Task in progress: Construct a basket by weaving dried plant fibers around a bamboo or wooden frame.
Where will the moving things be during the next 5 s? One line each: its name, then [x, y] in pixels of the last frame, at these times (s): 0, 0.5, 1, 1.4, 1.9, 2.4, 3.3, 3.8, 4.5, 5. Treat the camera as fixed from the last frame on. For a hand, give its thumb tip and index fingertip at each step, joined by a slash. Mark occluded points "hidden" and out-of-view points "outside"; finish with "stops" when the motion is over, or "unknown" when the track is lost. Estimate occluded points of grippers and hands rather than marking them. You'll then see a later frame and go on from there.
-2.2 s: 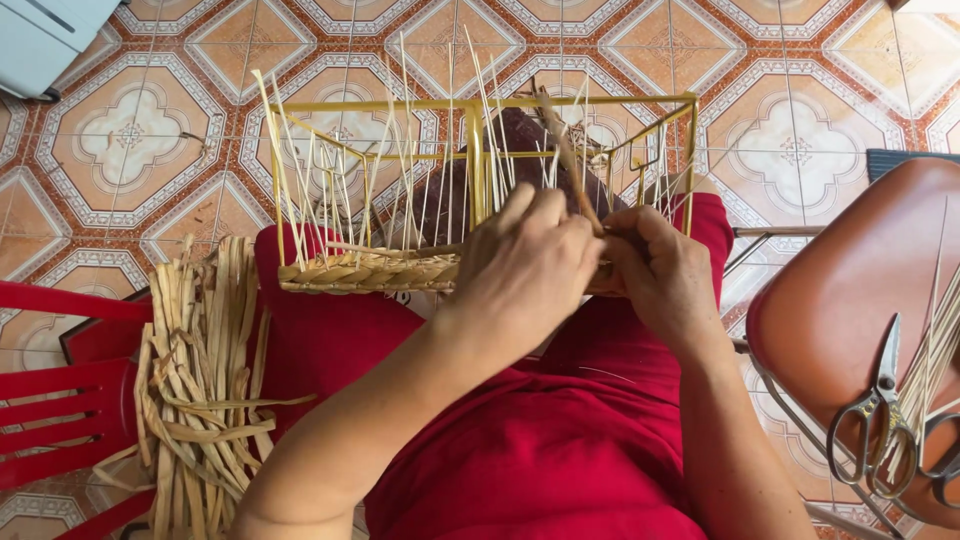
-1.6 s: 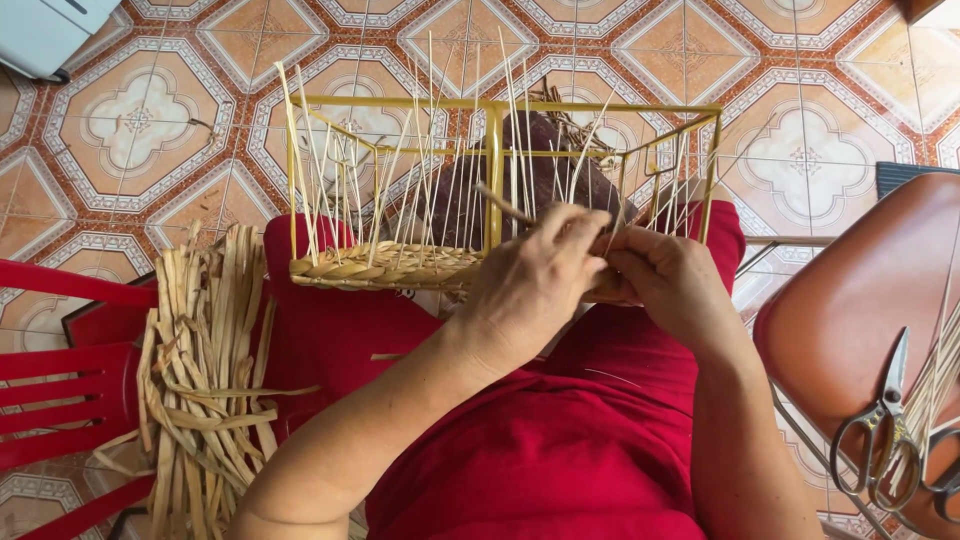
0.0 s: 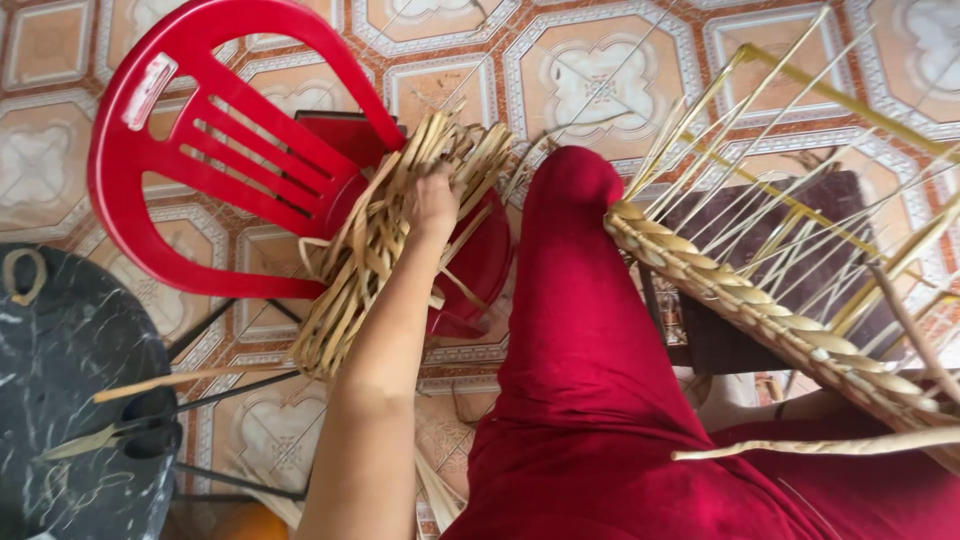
yellow basket frame with stakes and woven base: [810, 247] [821, 248] [836, 248] [882, 309] [861, 310] [862, 311] [859, 310] [876, 317] stops
long dried plant fiber strand: hidden [419, 101] [515, 201] [692, 386] [607, 373] [641, 401] [698, 451] [706, 486] [675, 485] [659, 495]
left hand: [453, 187]/[452, 179] [431, 90]/[423, 77] unknown

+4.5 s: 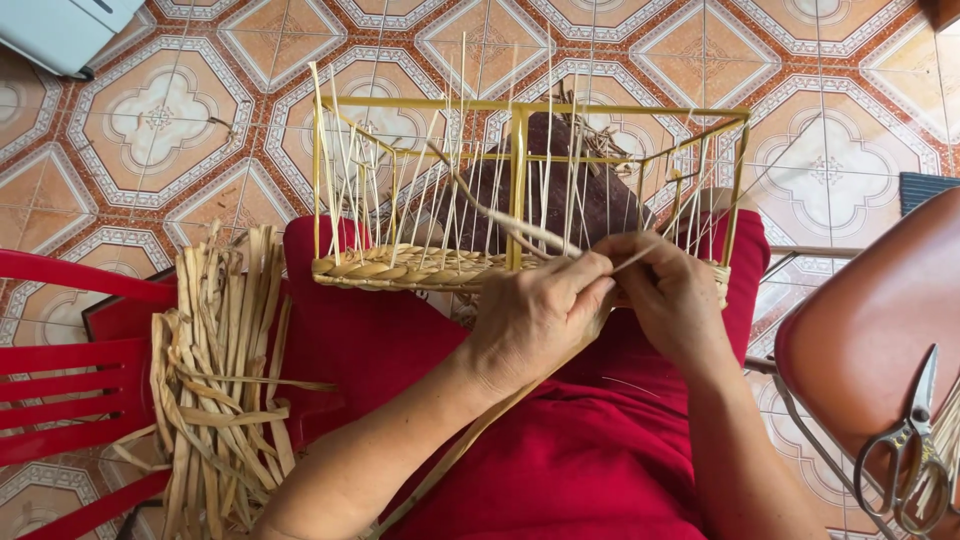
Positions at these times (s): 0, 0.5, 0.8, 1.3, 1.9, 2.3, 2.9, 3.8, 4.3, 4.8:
yellow basket frame with stakes and woven base: [521, 202] [526, 201] [518, 204] [526, 201] [522, 205] [524, 202] [529, 207] [523, 202] [521, 171] [526, 166]
long dried plant fiber strand: [487, 417] [478, 434] [505, 399] [512, 395] [369, 466] [532, 250] [300, 281] [359, 315] [533, 234] [527, 248]
left hand: [607, 278]/[601, 269] [586, 293]/[575, 276] [594, 264]/[601, 249] [510, 296]/[511, 329] [554, 292]/[568, 263] [531, 266]/[519, 260] [568, 230]/[576, 227] [575, 325]/[552, 255] [522, 261]/[509, 270] [550, 244]/[539, 228]
right hand: [619, 260]/[609, 248] [615, 261]/[607, 256] [615, 260]/[609, 255] [626, 235]/[626, 239] [676, 221]/[649, 232] [584, 269]/[576, 247] [604, 246]/[597, 237] [587, 250]/[589, 249] [566, 269]/[565, 229] [573, 254]/[581, 241]

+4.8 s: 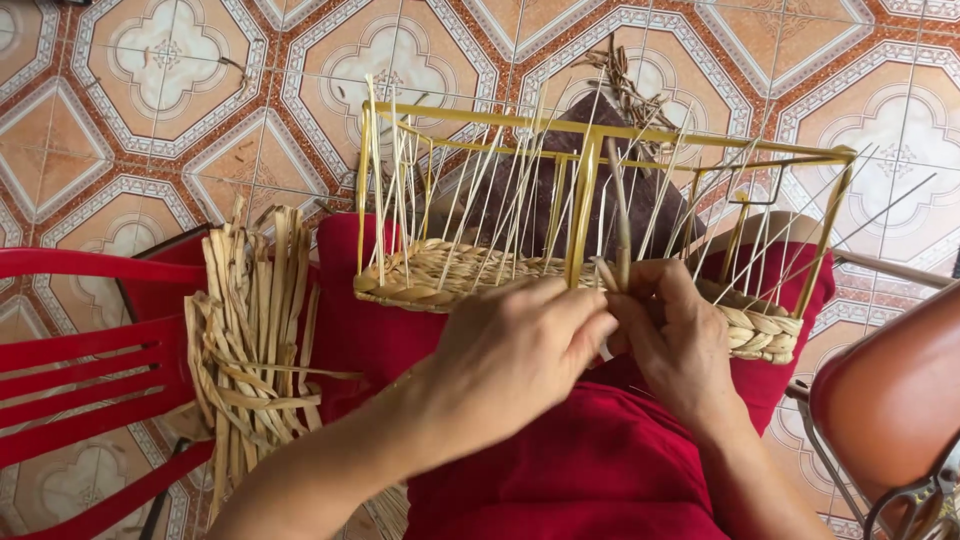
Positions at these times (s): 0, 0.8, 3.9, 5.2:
yellow basket frame with stakes and woven base: [585, 233] [593, 213] [630, 187] [633, 229]
long dried plant fiber strand: [578, 330] [564, 340] [536, 331] [437, 309]
left hand: [601, 316]/[590, 291] [584, 311]/[559, 292] [301, 480]/[244, 403] [600, 334]/[610, 294]
right hand: [617, 298]/[628, 282] [626, 293]/[620, 286] [839, 291]/[847, 267] [658, 268]/[669, 278]

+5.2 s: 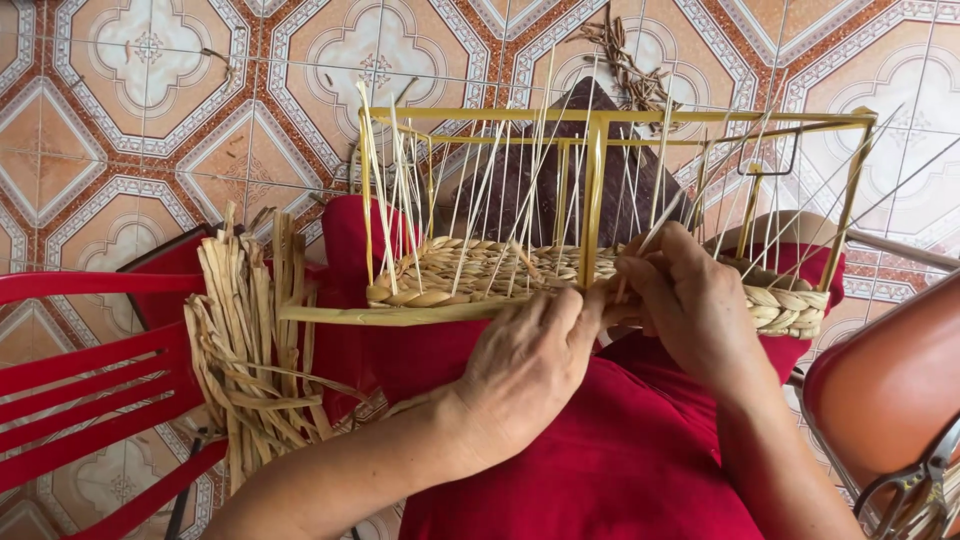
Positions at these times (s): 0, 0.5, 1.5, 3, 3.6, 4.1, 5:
yellow basket frame with stakes and woven base: [600, 225] [601, 248] [601, 237] stops
long dried plant fiber strand: [405, 315] [331, 343] [561, 341] [358, 327] [334, 349] [443, 158] [372, 322]
long dried plant fiber strand: [398, 407] [345, 253] [394, 235] [410, 380] [368, 242] [486, 321] [377, 407]
left hand: [577, 326]/[585, 286] [540, 286]/[527, 244] [572, 265]/[570, 205] [583, 310]/[557, 297] [552, 287]/[554, 284] [568, 256]/[584, 258] [550, 358]/[550, 279]
right hand: [634, 258]/[647, 267] [582, 317]/[589, 299] [608, 264]/[616, 246] [652, 240]/[638, 215] [579, 300]/[563, 266] [602, 273]/[600, 265] [594, 256]/[590, 256]

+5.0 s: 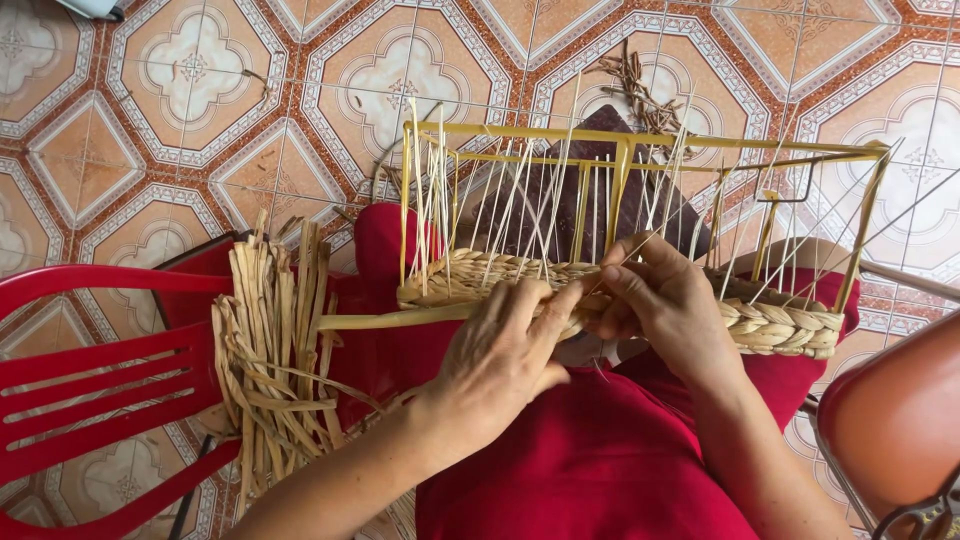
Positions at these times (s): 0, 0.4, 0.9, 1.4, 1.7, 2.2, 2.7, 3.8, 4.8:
long dried plant fiber strand: [398, 318] [358, 321] [318, 268] [318, 250] [464, 395] [356, 334] [424, 219] [414, 274] [466, 409]
long dried plant fiber strand: [393, 405] [551, 304] [474, 314] [400, 323] [358, 328] [542, 304] hidden [436, 482] [348, 288]
left hand: [564, 366]/[569, 287] [525, 312]/[520, 295] [550, 293]/[534, 317] [573, 319]/[565, 259] [476, 303]/[474, 306] [508, 308]/[512, 270] [534, 294]/[523, 306] [558, 344]/[541, 324] [482, 288]/[494, 300]
right hand: [611, 269]/[607, 268] [668, 267]/[647, 288] [584, 290]/[584, 277] [574, 297]/[571, 296] [588, 266]/[581, 263] [635, 248]/[623, 272] [562, 290]/[570, 276] [557, 298]/[551, 282] [568, 264]/[568, 262]

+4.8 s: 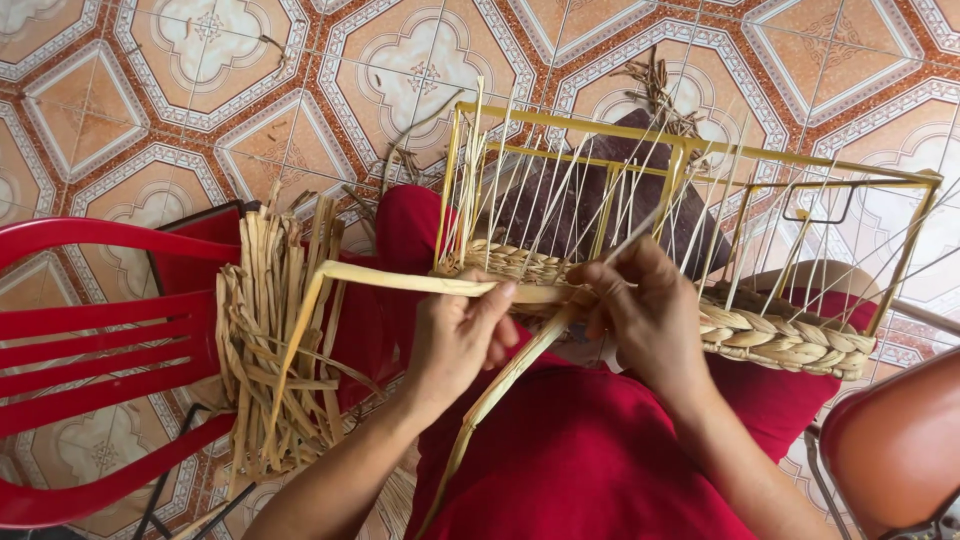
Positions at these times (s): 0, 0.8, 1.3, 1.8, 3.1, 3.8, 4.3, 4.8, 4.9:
long dried plant fiber strand: [480, 408] [367, 300] [448, 267] [506, 249] [393, 351] [456, 421] [450, 411] [348, 362] [352, 314]
long dried plant fiber strand: [367, 276] [536, 294] [514, 320] [495, 343] [475, 290] [489, 364] [343, 251] [462, 301] [378, 319]
left hand: [503, 287]/[512, 301] [512, 294]/[514, 285] [552, 274]/[535, 294] [479, 282]/[532, 285] [475, 264]/[466, 226] [488, 263]/[499, 242] [456, 285]/[449, 266] [470, 284]/[476, 278] [452, 257]/[468, 277]
right hand: [595, 271]/[594, 268] [581, 292]/[568, 283] [582, 283]/[587, 275] [570, 274]/[562, 264] [523, 296]/[522, 274] [537, 269]/[535, 253] [533, 264]/[536, 263] [533, 278]/[522, 272] [505, 293]/[500, 262]

